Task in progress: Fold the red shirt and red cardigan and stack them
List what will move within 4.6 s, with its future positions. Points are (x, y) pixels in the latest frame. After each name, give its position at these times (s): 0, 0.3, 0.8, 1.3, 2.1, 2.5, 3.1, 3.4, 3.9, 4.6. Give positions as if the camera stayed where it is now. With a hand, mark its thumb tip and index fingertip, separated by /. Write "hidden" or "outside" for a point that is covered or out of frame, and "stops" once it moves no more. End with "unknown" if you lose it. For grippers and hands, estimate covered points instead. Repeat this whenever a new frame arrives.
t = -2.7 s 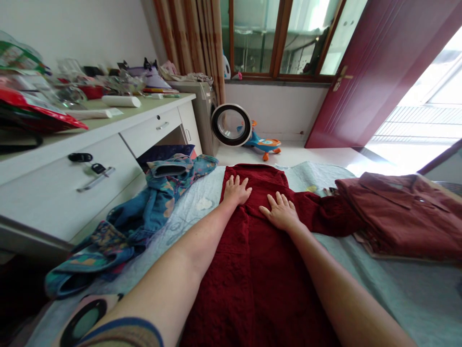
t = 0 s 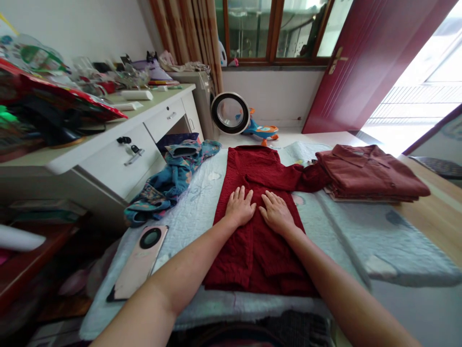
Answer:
left hand: (255, 204)/(251, 191) (255, 204)/(251, 190) (252, 230)/(246, 212) (244, 220)/(244, 210) (236, 222)/(234, 207) (236, 222)/(234, 207) (258, 196)/(255, 185) (259, 197)/(257, 186) (259, 197)/(256, 187) (254, 199)/(253, 192)
right hand: (260, 208)/(261, 196) (266, 232)/(264, 216) (260, 247)/(258, 227) (274, 235)/(269, 232) (307, 183)/(308, 175) (309, 180)/(315, 175) (308, 182)/(307, 181) (307, 180)/(314, 175) (306, 175)/(305, 173) (252, 231)/(242, 226)

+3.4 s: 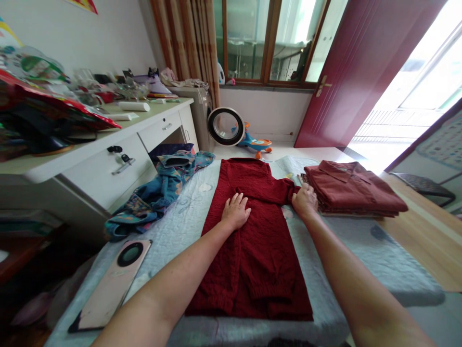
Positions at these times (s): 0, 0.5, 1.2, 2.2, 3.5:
dark red cardigan: (255, 229) (254, 229) (246, 229) stops
left hand: (250, 209)/(248, 199) (249, 209)/(247, 199) (243, 212)/(242, 204) (226, 245)/(228, 223) (213, 257)/(217, 235)
right hand: (296, 193)/(303, 188) (295, 188)/(294, 186) (239, 246)/(229, 241) (262, 210)/(257, 199) (257, 199)/(254, 191)

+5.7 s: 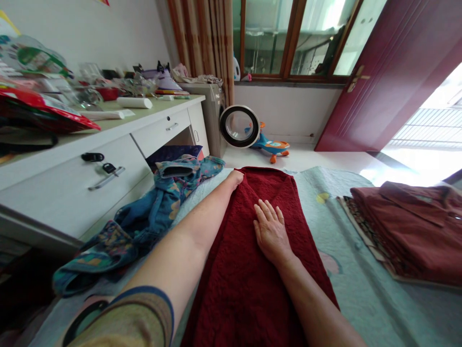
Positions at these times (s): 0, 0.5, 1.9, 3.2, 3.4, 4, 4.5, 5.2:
dark red cardigan: (258, 251) (259, 251) (256, 259) (258, 275) (258, 274) (264, 282) (265, 282) (271, 322)
left hand: (250, 177)/(248, 178) (242, 178)/(244, 176) (253, 197)/(254, 186) (250, 207)/(254, 200) (256, 212)/(254, 202) (257, 220)/(256, 205) (269, 334)/(272, 289) outside
right hand: (256, 220)/(253, 206) (252, 227)/(249, 211) (251, 226)/(256, 207) (255, 227)/(258, 210) (253, 233)/(259, 214) (276, 285)/(277, 256) (281, 336)/(274, 293) outside

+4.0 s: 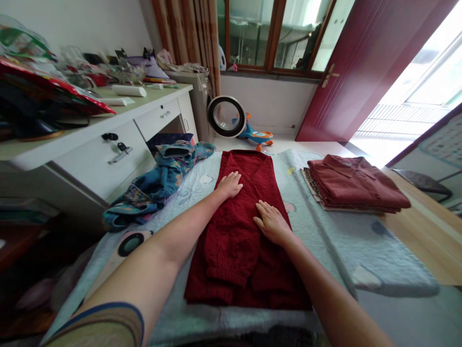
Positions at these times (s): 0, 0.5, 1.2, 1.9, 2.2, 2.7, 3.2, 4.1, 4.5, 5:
left hand: (242, 185)/(241, 176) (249, 241)/(251, 221) (238, 293)/(246, 274) (241, 306)/(247, 273) (232, 312)/(245, 279) (236, 312)/(246, 282) (257, 297)/(262, 283) (260, 294)/(266, 283) (254, 308)/(265, 298) (261, 306)/(264, 299)
right hand: (254, 218)/(255, 205) (255, 240)/(252, 223) (259, 295)/(255, 279) (251, 269)/(245, 253) (250, 272)/(243, 253) (266, 281)/(262, 277) (275, 307)/(273, 298) (265, 324)/(255, 311) (285, 298)/(276, 279) (286, 288)/(276, 283)

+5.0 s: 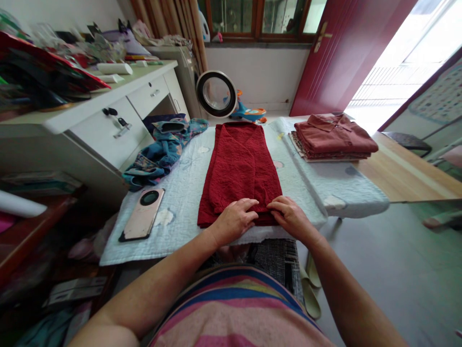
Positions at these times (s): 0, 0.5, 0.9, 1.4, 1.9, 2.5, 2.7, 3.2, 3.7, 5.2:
left hand: (254, 222)/(257, 219) (257, 220)/(258, 218) (254, 222)/(255, 221) (253, 226)/(263, 213) (264, 210)/(264, 197) (264, 212)/(264, 197) (254, 211)/(260, 201) (212, 203)/(220, 199) (240, 230)/(246, 212) (240, 218)/(244, 214)
right hand: (273, 210)/(265, 209) (273, 210)/(266, 209) (274, 211)/(267, 209) (262, 194)/(259, 182) (269, 174)/(263, 168) (262, 188)/(261, 175) (265, 198)/(262, 185) (258, 212)/(253, 211) (253, 220)/(246, 210) (253, 211)/(247, 205)

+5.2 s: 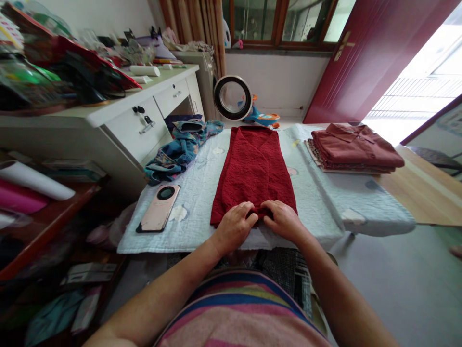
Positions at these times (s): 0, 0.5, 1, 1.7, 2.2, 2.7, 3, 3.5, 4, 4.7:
dark red cardigan: (255, 173) (255, 172) (255, 176) (254, 173) (254, 170) (255, 150) stops
left hand: (253, 222)/(257, 218) (251, 221)/(251, 222) (252, 221)/(256, 219) (259, 192)/(268, 197) (260, 195)/(271, 193) (232, 143)/(245, 156) (225, 146)/(237, 154) (236, 156)/(237, 155) (238, 152)/(237, 152) (238, 148)/(235, 138)
right hand: (266, 216)/(260, 210) (264, 207)/(258, 207) (257, 227)/(253, 207) (254, 220)/(254, 214) (256, 211)/(254, 206) (260, 151)/(258, 150) (259, 142)/(255, 141) (261, 133)/(262, 130) (277, 152)/(275, 155) (278, 150)/(281, 145)

